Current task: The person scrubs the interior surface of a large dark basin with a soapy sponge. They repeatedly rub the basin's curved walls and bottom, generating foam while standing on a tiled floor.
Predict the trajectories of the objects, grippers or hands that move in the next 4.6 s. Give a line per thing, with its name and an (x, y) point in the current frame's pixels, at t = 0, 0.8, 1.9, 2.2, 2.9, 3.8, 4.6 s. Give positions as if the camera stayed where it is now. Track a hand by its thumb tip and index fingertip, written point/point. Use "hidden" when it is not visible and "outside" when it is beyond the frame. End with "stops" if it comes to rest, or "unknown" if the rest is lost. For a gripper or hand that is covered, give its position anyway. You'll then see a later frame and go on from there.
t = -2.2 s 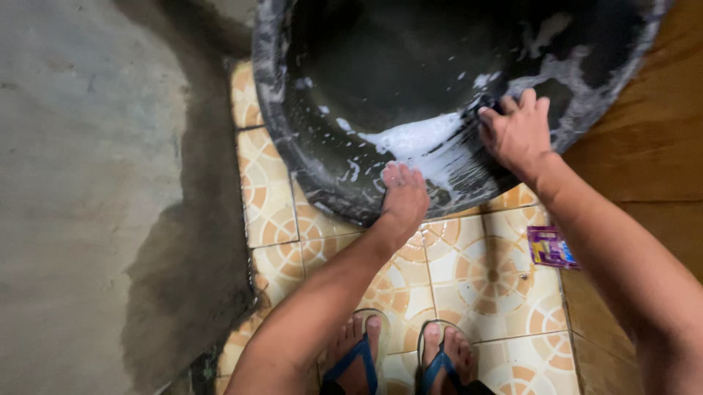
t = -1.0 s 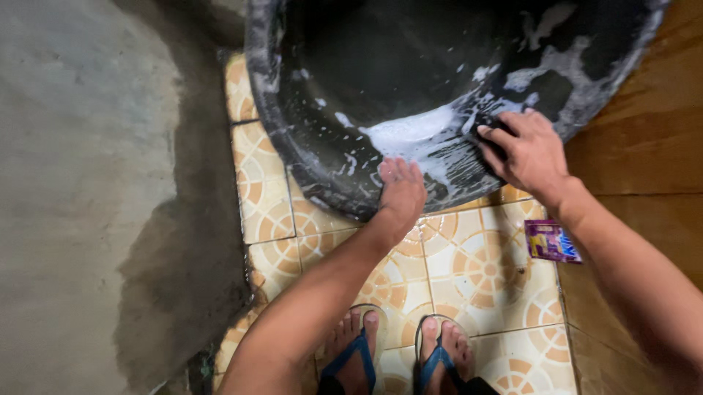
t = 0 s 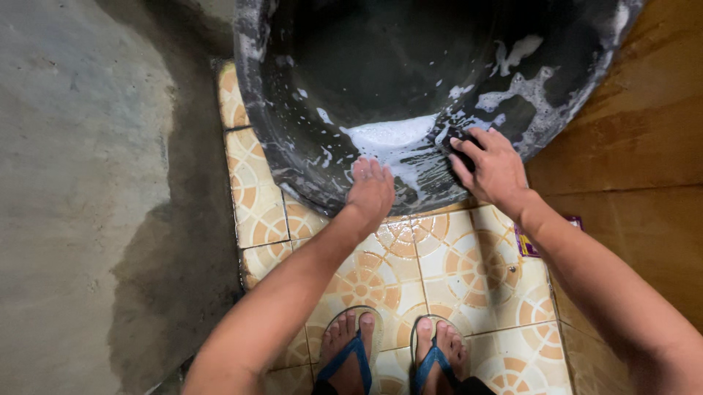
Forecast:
small dark scrubbing sponge: (466, 145) (455, 151) (416, 141) (470, 102) (410, 149) (424, 142) (470, 103)
left hand: (377, 203)/(385, 165) (400, 199)/(405, 165) (405, 199)/(409, 168) (404, 199)/(407, 169) (403, 198)/(403, 173) (401, 201)/(404, 168) (407, 195)/(406, 168)
right hand: (454, 158)/(456, 141) (443, 161)/(444, 146) (407, 154)/(407, 139) (459, 122)/(461, 111) (406, 161)/(407, 146) (416, 154)/(416, 140) (462, 126)/(463, 113)

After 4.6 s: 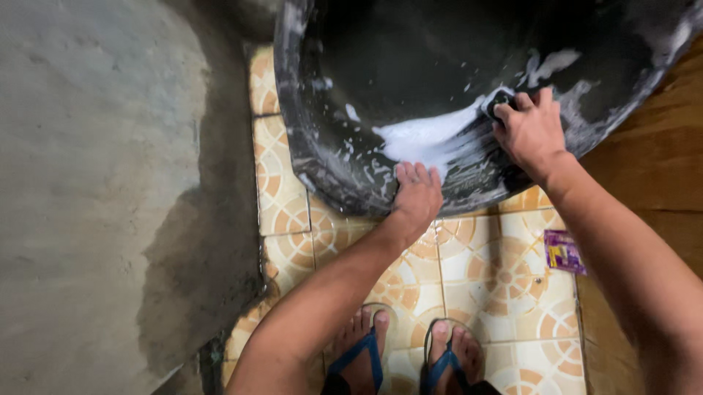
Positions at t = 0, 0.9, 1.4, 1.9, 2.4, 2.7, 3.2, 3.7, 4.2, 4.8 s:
large black plastic basin: (464, 75) (463, 78) (459, 80) (465, 76) (466, 76) (459, 76) (454, 75) (449, 74) (458, 77) (459, 76)
small dark scrubbing sponge: (504, 105) (506, 108) (504, 109) (503, 109) (509, 101) (447, 142) (442, 146) (450, 139) (472, 135) (503, 105)
left hand: (430, 195)/(431, 168) (425, 199)/(429, 169) (424, 199)/(428, 170) (425, 196)/(429, 170) (427, 195)/(432, 167) (422, 199)/(428, 168) (420, 206)/(428, 172) (418, 201)/(424, 172) stops
right hand: (493, 129)/(496, 116) (492, 133)/(494, 117) (488, 130)/(489, 117) (491, 128)/(495, 116) (494, 123)/(501, 111) (442, 156)/(443, 142) (439, 161)/(439, 147) (451, 148)/(448, 134) (469, 144)/(464, 129) (489, 127)/(494, 113)

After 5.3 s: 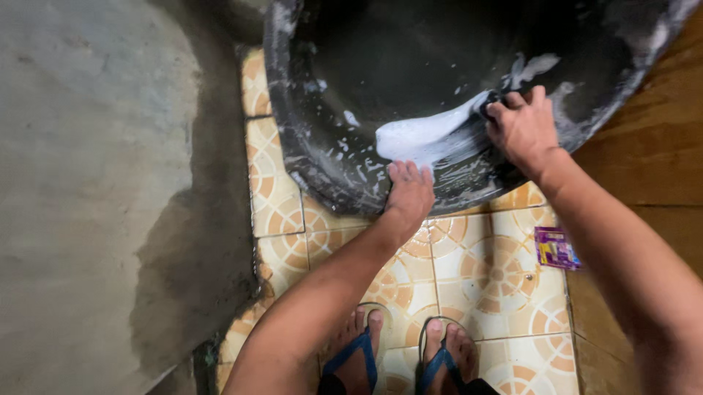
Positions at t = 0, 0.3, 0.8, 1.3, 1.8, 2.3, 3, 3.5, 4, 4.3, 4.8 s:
small dark scrubbing sponge: (498, 103) (438, 147) (456, 152) (469, 141) (457, 137) (461, 134) (466, 127) (454, 136) (461, 139) (475, 146) (490, 143)
right hand: (485, 131)/(489, 116) (434, 165)/(437, 149) (452, 167)/(453, 150) (464, 156)/(464, 139) (450, 145)/(452, 134) (453, 145)/(453, 133) (457, 139)/(460, 128) (445, 147)/(447, 135) (453, 150)/(457, 137) (469, 155)/(471, 141) (484, 155)/(487, 141)

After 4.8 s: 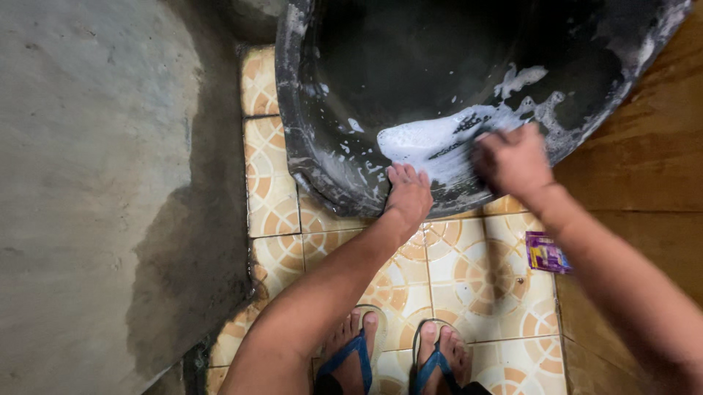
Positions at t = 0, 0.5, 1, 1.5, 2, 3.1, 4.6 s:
large black plastic basin: (461, 75) (459, 80) (456, 83) (457, 81) (448, 80) (450, 82) (440, 77)
small dark scrubbing sponge: (484, 147) (485, 150) (483, 127) (469, 130) (476, 120) (484, 143) (459, 135)
left hand: (416, 202)/(420, 172) (420, 198)/(422, 170) (422, 196)/(423, 170) (421, 194)/(421, 168) (416, 196)/(417, 169) (395, 201)/(407, 168) (412, 199)/(413, 176)
right hand: (479, 159)/(482, 145) (479, 157)/(483, 147) (472, 143)/(479, 134) (457, 139)/(461, 130) (466, 135)/(469, 123) (477, 161)/(480, 143) (451, 142)/(452, 129)

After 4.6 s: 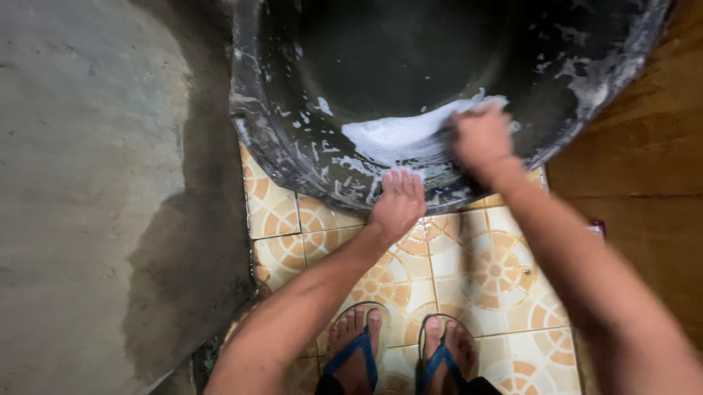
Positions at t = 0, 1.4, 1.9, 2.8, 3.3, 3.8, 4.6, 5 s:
large black plastic basin: (437, 71) (449, 76) (450, 77) (449, 76) (447, 73) (450, 71) (453, 74) (457, 74)
small dark scrubbing sponge: (458, 129) (424, 152) (423, 152) (426, 152) (418, 147) (422, 151) (453, 144) (498, 107)
left hand: (412, 196)/(413, 173) (427, 203)/(422, 185) (428, 204)/(423, 183) (423, 202)/(421, 178) (423, 202)/(419, 181) (421, 202)/(417, 179) (427, 204)/(426, 179) (427, 202)/(425, 177)
right hand: (450, 137)/(452, 124) (417, 158)/(420, 145) (419, 163)/(423, 148) (419, 162)/(425, 151) (410, 160)/(414, 149) (412, 162)/(417, 149) (445, 152)/(452, 140) (483, 126)/(488, 121)

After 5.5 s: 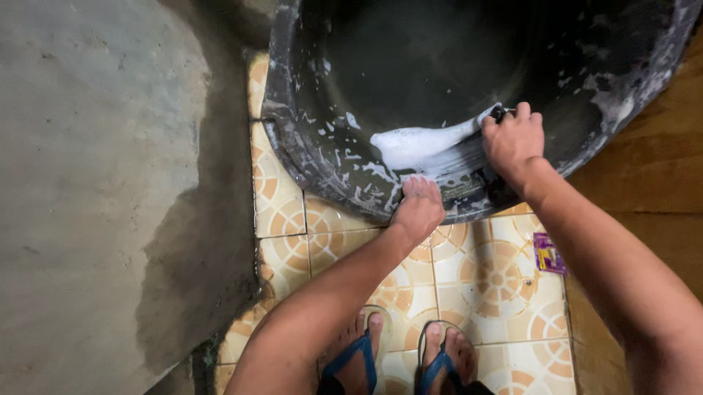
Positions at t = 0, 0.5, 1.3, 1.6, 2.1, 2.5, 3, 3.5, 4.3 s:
small dark scrubbing sponge: (501, 115) (506, 114) (439, 157) (458, 143) (450, 149) (497, 118) (486, 120) (488, 126) (488, 150)
right hand: (488, 139)/(490, 130) (494, 131)/(498, 124) (435, 170)/(437, 156) (448, 150)/(455, 140) (438, 158)/(446, 145) (487, 138)/(490, 127) (475, 135)/(476, 127) (479, 141)/(484, 128) (476, 164)/(483, 150)

